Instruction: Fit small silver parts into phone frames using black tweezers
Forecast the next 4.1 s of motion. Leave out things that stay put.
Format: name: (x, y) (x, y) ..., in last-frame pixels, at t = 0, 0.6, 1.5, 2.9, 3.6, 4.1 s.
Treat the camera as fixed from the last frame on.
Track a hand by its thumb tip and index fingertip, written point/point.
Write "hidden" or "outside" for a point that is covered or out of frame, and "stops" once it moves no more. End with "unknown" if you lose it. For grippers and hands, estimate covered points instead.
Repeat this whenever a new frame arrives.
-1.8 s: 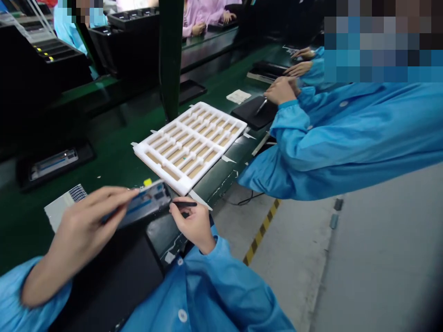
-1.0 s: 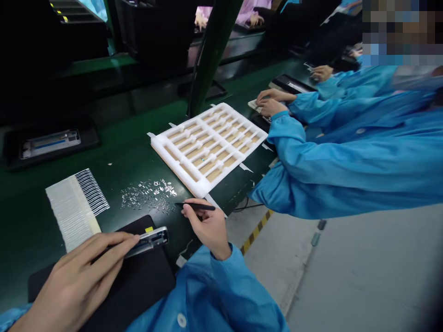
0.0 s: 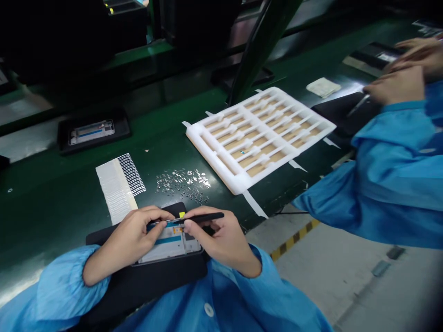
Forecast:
black tweezers: (201, 218) (204, 218) (205, 231) (204, 259) (196, 234) (189, 237)
left hand: (168, 221)/(177, 220) (170, 221)/(175, 222) (171, 219)/(176, 219) (169, 235)/(171, 230) (155, 236)/(160, 229) (161, 236)/(172, 223)
right hand: (185, 222)/(182, 220) (188, 221)/(184, 218) (191, 228)/(183, 223) (193, 239)/(183, 229) (196, 218)/(185, 220) (189, 224)/(184, 220)

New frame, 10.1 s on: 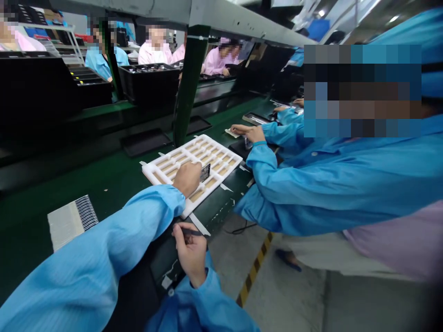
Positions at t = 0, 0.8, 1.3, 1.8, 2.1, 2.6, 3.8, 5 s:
black tweezers: (192, 232) (182, 231) (182, 230) (184, 230) (150, 254) (144, 254) (143, 265) (162, 254)
phone frame with blue strips: (201, 174) (120, 249) (116, 257) (114, 260) (108, 286) stops
left hand: (207, 177)/(202, 168) (91, 272)/(116, 250) (91, 285)/(115, 260) (94, 277)/(115, 256) (113, 265)/(126, 261) (114, 265)/(126, 261) (119, 261)/(126, 261) (92, 242)/(93, 242)
right hand: (177, 225)/(174, 227) (172, 228)/(172, 227) (171, 227)/(173, 225) (170, 228)/(171, 228) (135, 258)/(134, 259) (130, 258)/(129, 261) (131, 265)/(123, 263) (152, 252)/(141, 255)

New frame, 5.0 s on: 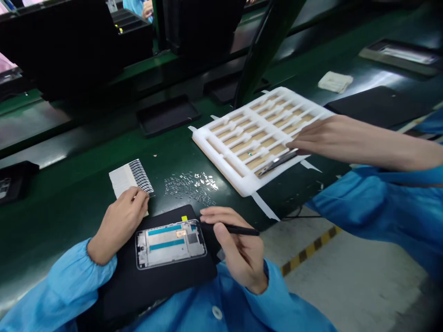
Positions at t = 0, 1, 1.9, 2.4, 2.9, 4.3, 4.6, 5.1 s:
black tweezers: (232, 229) (193, 237) (229, 235) (248, 221) (250, 222) (249, 201) (244, 208) (251, 208)
phone frame with blue strips: (171, 243) (170, 243) (177, 240) (158, 154) (154, 115) (152, 124) stops
phone frame with blue strips: (280, 160) (280, 160) (280, 160) (280, 160) (280, 160) (182, 234) stops
left hand: (147, 201)/(147, 201) (157, 241)/(163, 233) (170, 247)/(175, 229) (158, 168)/(153, 152) (171, 112)/(167, 104) (164, 241)/(184, 227) (167, 244)/(187, 227) (170, 236)/(187, 223)
right hand: (216, 223)/(204, 224) (198, 223)/(185, 220) (213, 222)/(205, 213) (260, 213)/(229, 215) (264, 212)/(230, 213) (234, 196)/(233, 194) (229, 202)/(227, 202) (234, 201)/(232, 202)

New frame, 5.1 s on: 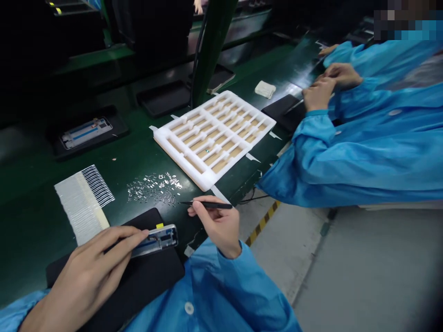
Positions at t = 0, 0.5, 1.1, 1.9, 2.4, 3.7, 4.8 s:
black tweezers: (209, 205) (205, 200) (202, 204) (174, 223) (174, 220) (169, 236) (167, 259)
phone frame with blue strips: (149, 243) (146, 249) (147, 247) (141, 251) (141, 250) (137, 255) (140, 252)
left hand: (131, 252)/(149, 232) (136, 241)/(149, 232) (137, 244)/(148, 232) (141, 229)/(152, 225) (143, 229)/(151, 227) (125, 228)/(129, 222) (136, 250)/(138, 244)
right hand: (194, 200)/(194, 202) (190, 198)/(190, 197) (189, 202)/(188, 202) (157, 228)/(155, 229) (158, 225)/(155, 225) (157, 235)/(149, 233) (174, 240)/(148, 242)

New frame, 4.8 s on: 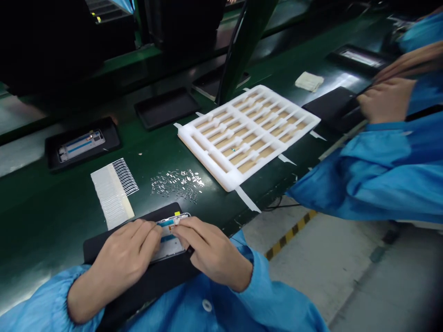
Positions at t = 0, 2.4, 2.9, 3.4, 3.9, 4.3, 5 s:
black tweezers: (189, 251) (232, 217) (238, 214) (247, 201) (222, 195) (222, 195) (198, 226)
phone frame with blue strips: (163, 240) (147, 109) (136, 119) stops
phone frame with blue strips: hidden (269, 155) (285, 139) (327, 142) (178, 238) (175, 237) (164, 248)
left hand: (160, 237)/(161, 233) (171, 107)/(165, 100) (268, 143)/(269, 137) (257, 142)/(274, 131) (152, 255)/(178, 239) (155, 252)/(178, 238) (162, 229)/(172, 227)
right hand: (196, 234)/(171, 232) (238, 210)/(216, 210) (245, 205)/(215, 207) (229, 194)/(224, 193) (208, 192)/(207, 191) (207, 192)/(207, 191) (182, 229)/(177, 230)

